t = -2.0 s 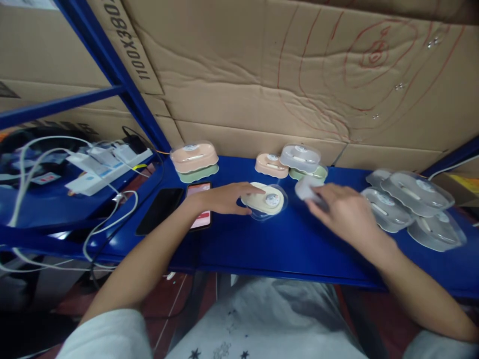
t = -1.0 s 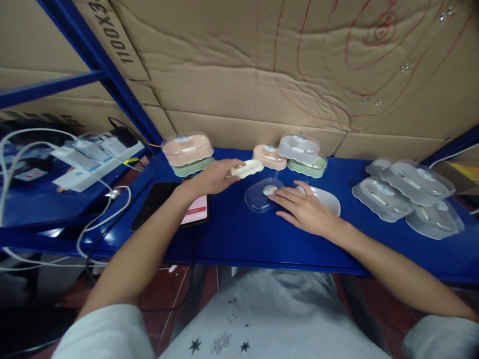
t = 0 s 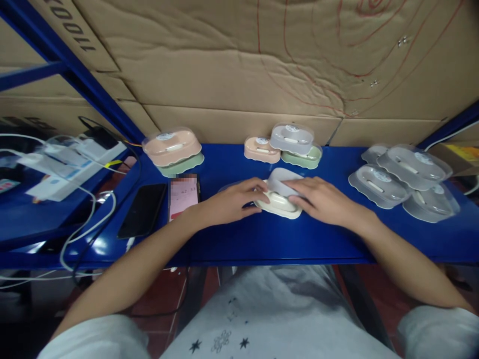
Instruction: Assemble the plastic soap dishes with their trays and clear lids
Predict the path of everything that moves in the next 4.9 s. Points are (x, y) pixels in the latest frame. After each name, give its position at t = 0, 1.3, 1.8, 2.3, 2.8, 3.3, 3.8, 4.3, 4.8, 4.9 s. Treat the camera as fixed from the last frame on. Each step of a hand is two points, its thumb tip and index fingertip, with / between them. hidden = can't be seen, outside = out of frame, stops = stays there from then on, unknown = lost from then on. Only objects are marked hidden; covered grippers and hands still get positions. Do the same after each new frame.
gray soap dish body: (285, 182) (269, 196) (271, 191) (267, 187) (264, 186) (262, 186) (262, 186) (258, 192) stops
clear plastic lid: hidden (269, 188) (271, 184) (267, 180) (264, 180) (262, 181) (262, 180) (259, 185) stops
peach soap dish body: (173, 149) (173, 149) (173, 149) (173, 149) (173, 149) (173, 149) (173, 149) (173, 149) (184, 149) (217, 164)
clear plastic lid: (171, 142) (171, 142) (171, 142) (171, 142) (171, 142) (171, 142) (171, 142) (171, 142) (182, 142) (214, 155)
gray soap dish body: (292, 141) (292, 141) (292, 141) (292, 141) (292, 141) (292, 141) (292, 141) (292, 141) (291, 143) (293, 152)
clear plastic lid: (293, 135) (293, 135) (293, 135) (293, 135) (293, 135) (293, 135) (293, 135) (293, 135) (290, 137) (293, 146)
left hand: (263, 209)/(270, 206) (266, 210)/(267, 178) (262, 203)/(264, 175) (257, 192)/(262, 175) (256, 197)/(258, 178) (254, 196)/(257, 179) (257, 201)/(254, 179) (250, 181)/(246, 167) (199, 148)/(181, 133) (220, 159)/(207, 142)
right hand: (290, 197)/(279, 184) (281, 201)/(279, 179) (278, 202)/(279, 172) (277, 199)/(277, 165) (278, 197)/(270, 173) (278, 197)/(269, 174) (281, 194)/(271, 173) (285, 184)/(275, 164) (288, 145)/(290, 127) (292, 158)/(292, 135)

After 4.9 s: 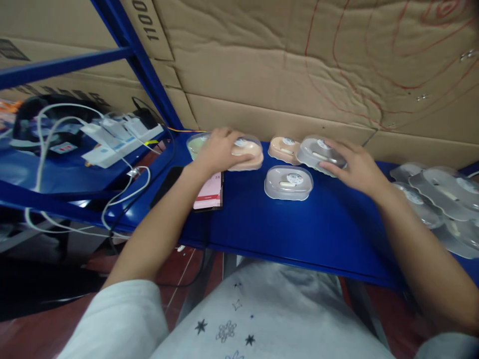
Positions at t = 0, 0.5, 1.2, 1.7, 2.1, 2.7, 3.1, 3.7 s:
peach soap dish body: (244, 157) (261, 166) (265, 163) (266, 156) (268, 149) (255, 151) (251, 151) (251, 150)
clear plastic lid: (242, 148) (255, 148) (248, 146) (248, 146) hidden hidden hidden hidden
gray soap dish body: (321, 157) (335, 186) (330, 188) (336, 190) (335, 189) (337, 189) (367, 184) (367, 184)
clear plastic lid: (322, 151) (337, 159) (335, 176) (354, 173) (360, 176) (360, 176) hidden hidden
green soap dish body: (335, 162) (335, 162) (335, 162) (335, 162) (335, 162) (335, 162) (327, 156) hidden
left hand: (248, 153)/(239, 135) (258, 153)/(253, 138) (263, 171)/(266, 167) (264, 159)/(265, 156) (262, 159)/(263, 155) (250, 160)/(258, 155) (246, 159)/(259, 155) (254, 163)/(260, 160)
right hand: (319, 162)/(323, 140) (347, 161)/(347, 161) (325, 198)/(322, 183) (355, 185)/(348, 176) (338, 194)/(335, 190) (342, 191)/(335, 181) (331, 153)/(325, 144) (291, 157)/(288, 139)

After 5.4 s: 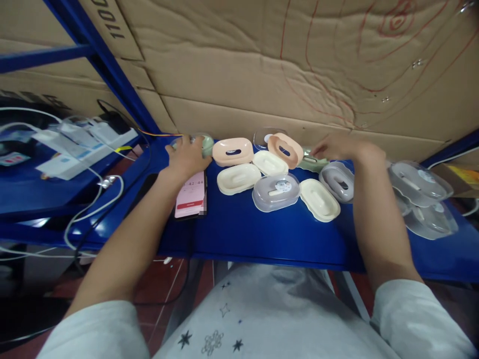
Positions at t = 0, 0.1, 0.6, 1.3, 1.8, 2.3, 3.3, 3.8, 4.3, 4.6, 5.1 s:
peach soap dish body: (233, 152) (233, 152) (233, 152) (253, 157) (259, 173) stops
green soap dish body: (312, 161) (312, 159) (312, 151) (312, 171) (312, 171) (312, 171) (311, 161) (314, 156) stops
green soap dish body: (196, 148) (197, 147) (199, 148) (223, 142) (247, 156) (248, 156) (241, 141) (243, 146) (242, 145) (243, 145) (230, 139)
clear plastic lid: (195, 142) (196, 141) (198, 141) (221, 136) (247, 145) (254, 133) hidden hidden hidden hidden hidden
gray soap dish body: (421, 184) (421, 184) (421, 184) (421, 184) (421, 184) (421, 184) (421, 184) (421, 184) (404, 175) (367, 142) (275, 154)
clear plastic lid: (423, 179) (423, 179) (423, 179) (423, 179) (423, 179) (423, 179) (423, 179) (423, 179) (405, 170) (365, 138) (276, 140)
left hand: (212, 156)/(203, 140) (212, 158)/(201, 139) (215, 156)/(192, 138) (227, 154)/(213, 131) (250, 175)/(239, 127) (253, 171)/(241, 127) (239, 153)/(230, 143) (242, 161)/(238, 140) (240, 156)/(234, 135) (246, 158)/(240, 132) (257, 175)/(260, 149)

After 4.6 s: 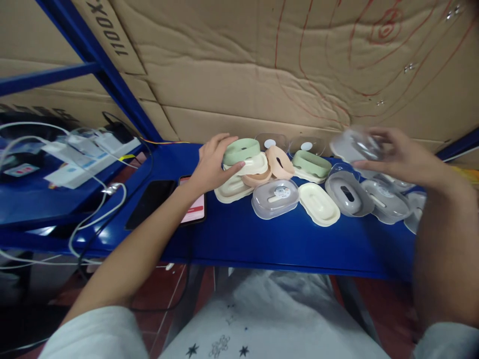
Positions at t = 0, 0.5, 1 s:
green soap dish body: (241, 152) (227, 147) (233, 149)
gray soap dish body: (357, 149) (270, 162) (270, 153)
clear plastic lid: (358, 144) (272, 146) (267, 143)
left hand: (244, 164)/(237, 140) (255, 181)/(257, 155) (237, 160)/(229, 141)
right hand: (354, 163)/(363, 135) (275, 158)/(273, 135) (270, 170)/(269, 163)

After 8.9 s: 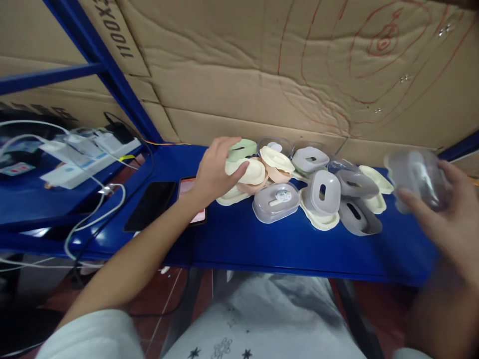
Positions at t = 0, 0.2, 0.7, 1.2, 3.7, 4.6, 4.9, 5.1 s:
gray soap dish body: (276, 203) (276, 203) (276, 203) (276, 203) (276, 203) (276, 203) (279, 213) (276, 216)
gray soap dish body: (417, 182) (300, 170) (255, 163) (256, 158) (276, 156) stops
clear plastic lid: (421, 177) (302, 165) (300, 152) hidden hidden hidden hidden hidden
left hand: (246, 162)/(241, 139) (265, 197)/(253, 132) (257, 179)/(244, 135) (259, 180)/(242, 131) (252, 175)/(252, 173) (273, 211)/(274, 206) (274, 232)/(280, 220) (274, 225)/(278, 220)
right hand: (400, 193)/(437, 162) (295, 197)/(297, 149) (293, 158)/(293, 135) (269, 181)/(259, 153) unknown

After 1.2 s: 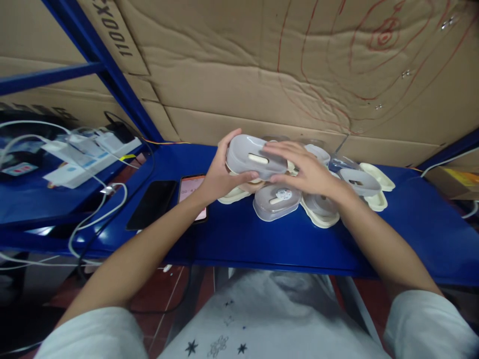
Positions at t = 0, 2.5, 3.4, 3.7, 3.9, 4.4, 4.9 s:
gray soap dish body: (277, 202) (277, 202) (277, 202) (280, 212) (278, 214) (318, 191) (335, 165)
gray soap dish body: (257, 158) (276, 155) stops
left hand: (259, 179)/(242, 131) (252, 174)/(252, 173) (274, 210)/(275, 204) (276, 230)/(282, 219) (275, 224)/(279, 218) (279, 237)/(276, 229) (271, 254)/(271, 237)

